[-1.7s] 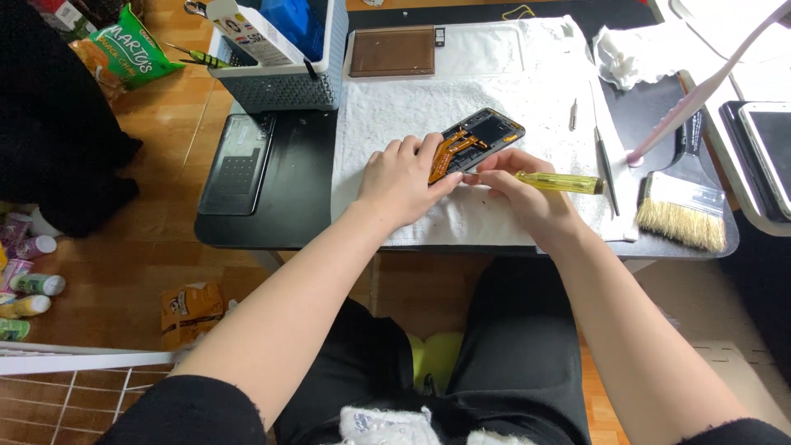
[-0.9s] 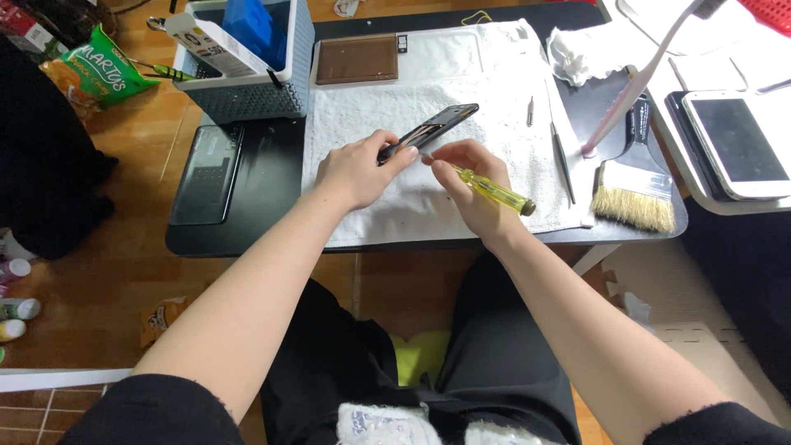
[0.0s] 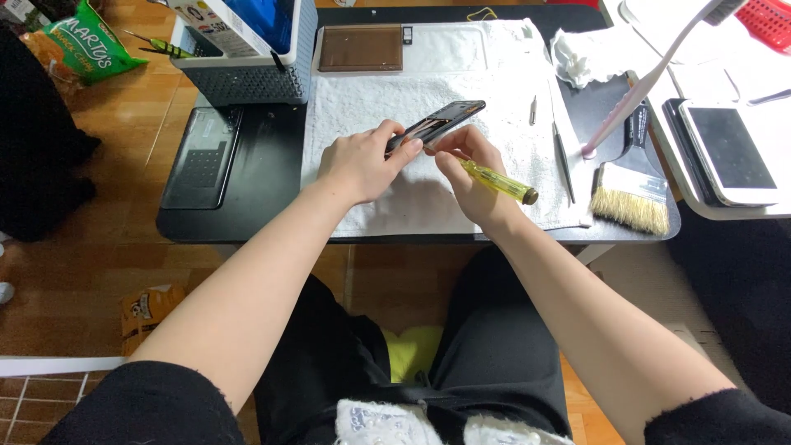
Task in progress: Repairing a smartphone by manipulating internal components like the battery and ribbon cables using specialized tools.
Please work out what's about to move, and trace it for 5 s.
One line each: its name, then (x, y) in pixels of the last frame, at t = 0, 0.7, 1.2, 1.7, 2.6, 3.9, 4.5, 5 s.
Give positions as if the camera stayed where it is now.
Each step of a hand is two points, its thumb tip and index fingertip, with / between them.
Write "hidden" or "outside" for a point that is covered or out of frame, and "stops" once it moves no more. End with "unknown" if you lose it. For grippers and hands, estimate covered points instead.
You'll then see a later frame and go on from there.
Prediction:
opened black smartphone with orange ribbon cables: (434, 127) (430, 124) (432, 123) (433, 131) (430, 144) (431, 147) (425, 147) (431, 134)
yellow-handled screwdriver: (486, 177) (480, 159) (489, 153) (493, 178) (487, 173) (496, 159) stops
left hand: (420, 141)/(401, 136) (418, 154)/(403, 135) (417, 145)/(399, 141) (421, 160)/(395, 145) (417, 183)/(394, 145) (422, 184)/(397, 150) (389, 205)/(394, 182) (399, 180)/(413, 154)
right hand: (438, 156)/(435, 145) (434, 145)/(436, 138) (428, 144)/(429, 138) (435, 157)/(437, 153) (425, 170)/(425, 167) (461, 129)/(427, 164) (461, 130)/(432, 162) (453, 134)/(445, 176)

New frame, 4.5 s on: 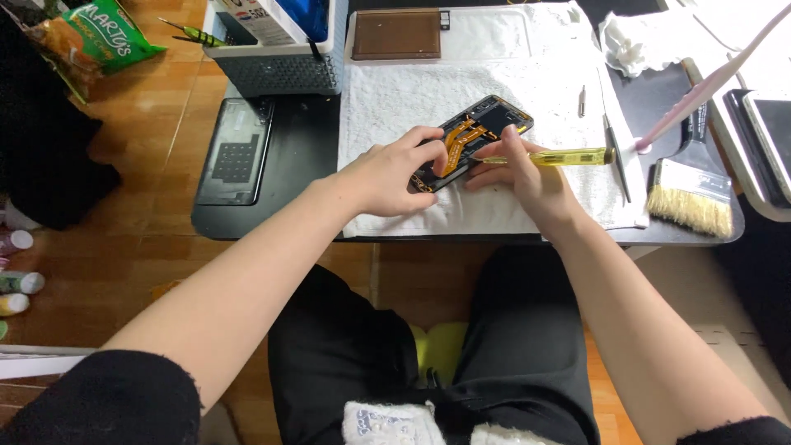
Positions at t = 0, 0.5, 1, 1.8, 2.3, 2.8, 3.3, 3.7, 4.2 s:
opened black smartphone with orange ribbon cables: (471, 141) (476, 127) (473, 118) (471, 121) (472, 120) (475, 120) (477, 117) (480, 118) (479, 124)
yellow-handled screwdriver: (549, 157) (553, 159) (551, 166) (546, 174) (544, 175) (545, 177) (544, 180) (540, 181) (533, 176)
left hand: (431, 202)/(435, 177) (441, 175)/(455, 147) (441, 157)/(460, 134) (452, 148)/(456, 131) (450, 154)/(456, 135) (460, 147)/(462, 138) (466, 132)/(461, 138) (468, 137)/(462, 143) (468, 150)/(459, 152)
right hand: (514, 123)/(476, 157) (501, 128)/(490, 171) (493, 142)/(486, 167) (492, 139)/(480, 155) (497, 139)/(481, 156) (496, 138)/(481, 159) (495, 140)/(480, 162) (493, 143)/(479, 164) (487, 155)/(482, 174)

